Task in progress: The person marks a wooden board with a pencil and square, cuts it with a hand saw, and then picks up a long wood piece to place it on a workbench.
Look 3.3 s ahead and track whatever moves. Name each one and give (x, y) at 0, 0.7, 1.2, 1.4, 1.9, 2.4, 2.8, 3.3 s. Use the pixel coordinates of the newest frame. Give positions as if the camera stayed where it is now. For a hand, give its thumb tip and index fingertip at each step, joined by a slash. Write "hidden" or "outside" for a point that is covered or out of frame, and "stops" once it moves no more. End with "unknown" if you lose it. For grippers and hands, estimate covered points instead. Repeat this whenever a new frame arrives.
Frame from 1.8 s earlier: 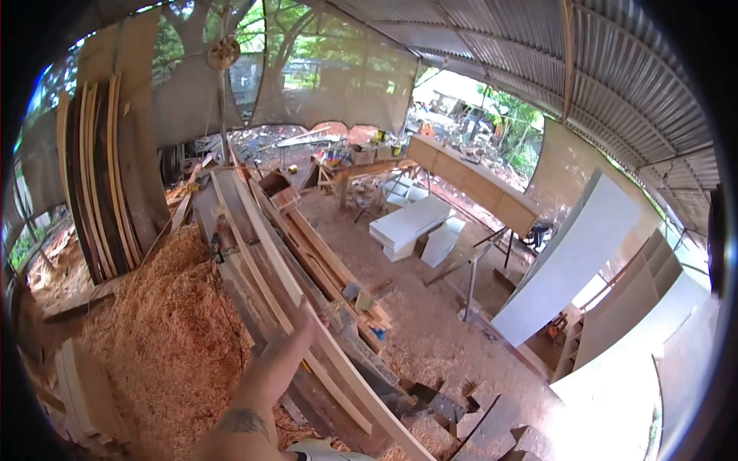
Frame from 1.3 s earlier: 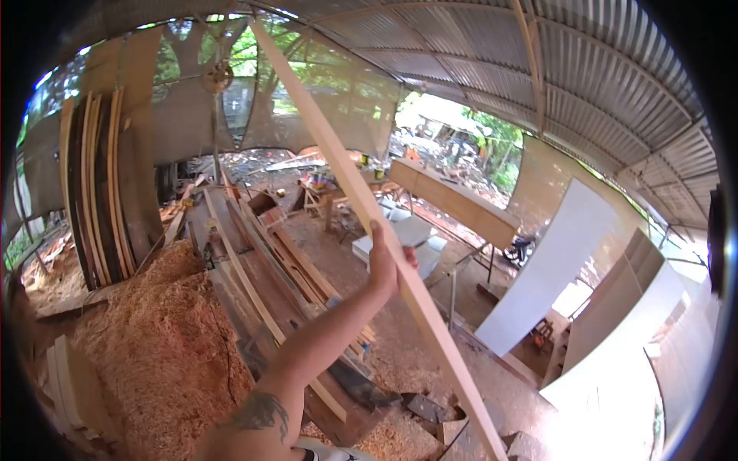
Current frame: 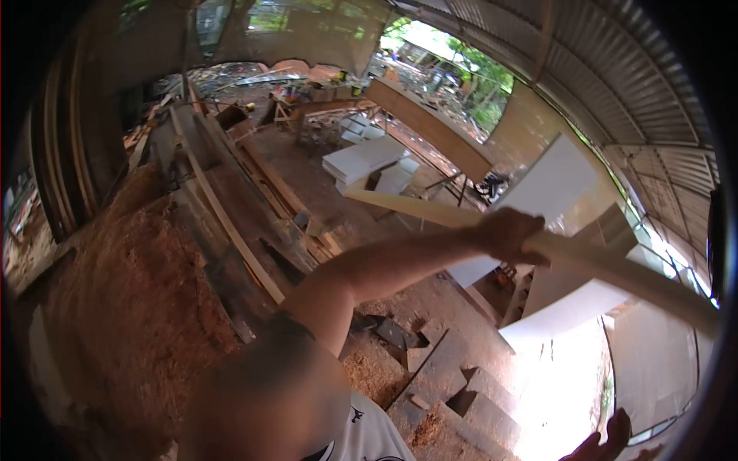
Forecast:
long pale wooden plank: (542, 244) (381, 266) (306, 278) (309, 278) (388, 320) (401, 331) (419, 353) (424, 366)
left hand: (543, 271)/(529, 236) (419, 345)/(422, 315) (346, 358)/(349, 339) (346, 347)/(360, 330) (373, 329)/(402, 307) (383, 332)/(393, 304) (392, 339)/(379, 309) (392, 333)/(361, 303)
right hand: (602, 431)/(619, 416) (485, 428)/(507, 405) (424, 422)/(439, 412) (428, 419)/(434, 415) (467, 419)/(473, 414) (468, 424)/(476, 419) (464, 422)/(480, 416) (467, 419)/(465, 420)

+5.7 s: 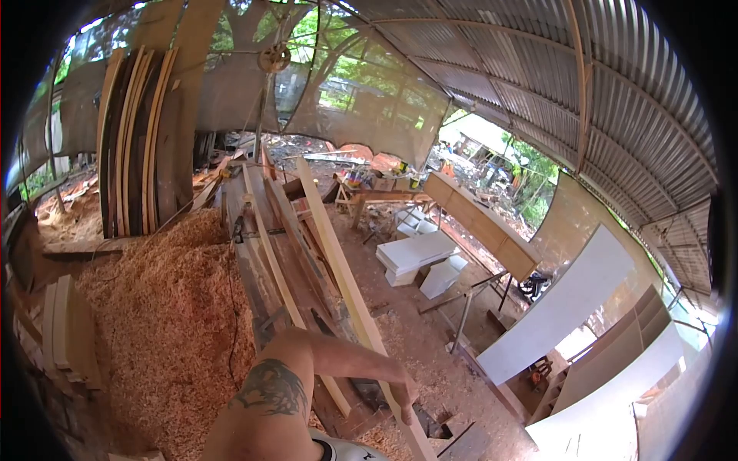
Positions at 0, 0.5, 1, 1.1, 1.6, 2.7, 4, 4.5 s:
long pale wooden plank: hidden hidden (369, 332) (368, 332) (365, 334) (335, 348) stops

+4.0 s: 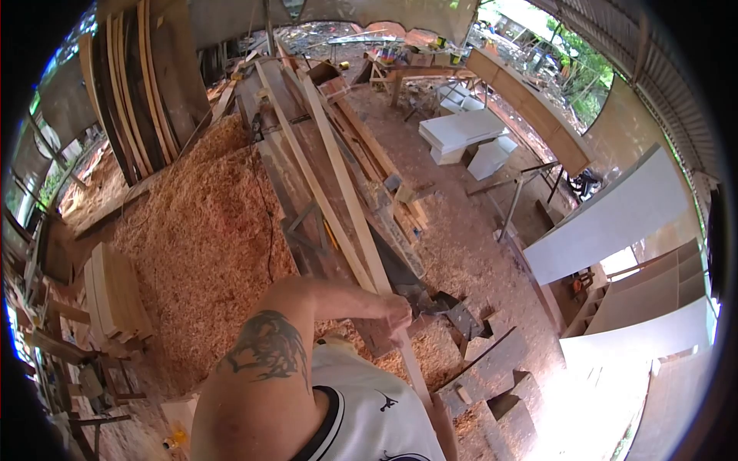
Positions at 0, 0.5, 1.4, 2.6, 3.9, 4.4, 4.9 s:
long pale wooden plank: (370, 254) (369, 255) (370, 266) (377, 280) (382, 285) (382, 288) (386, 289)
left hand: (397, 346)/(391, 323) (390, 312)/(392, 301) (299, 315)/(292, 316) (321, 347)/(311, 347) (315, 344)/(304, 344) (318, 341)/(306, 340) (301, 356)/(291, 354)
right hand: (418, 407)/(428, 396) (415, 380)/(421, 375) (412, 359)/(417, 352) (426, 390)/(439, 381) (429, 391)/(441, 383) (431, 388)/(437, 384) (433, 377)/(439, 369)

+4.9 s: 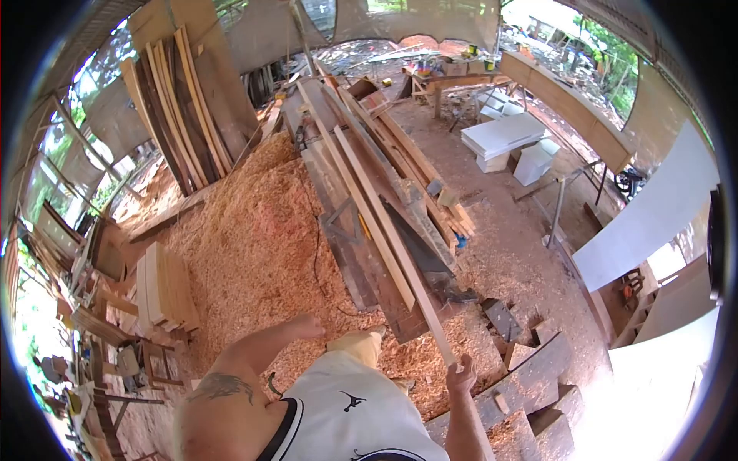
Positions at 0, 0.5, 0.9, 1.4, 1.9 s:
long pale wooden plank: (409, 271) (419, 246) stops
left hand: (325, 333)/(317, 332) (309, 321)/(305, 323) (269, 311)/(271, 311) (260, 251)/(257, 258) (274, 201)/(274, 208)
right hand: (455, 364)/(462, 356) (353, 379)/(351, 357) (295, 322)/(302, 312) (304, 284)/(311, 281) (329, 256)/(335, 256)

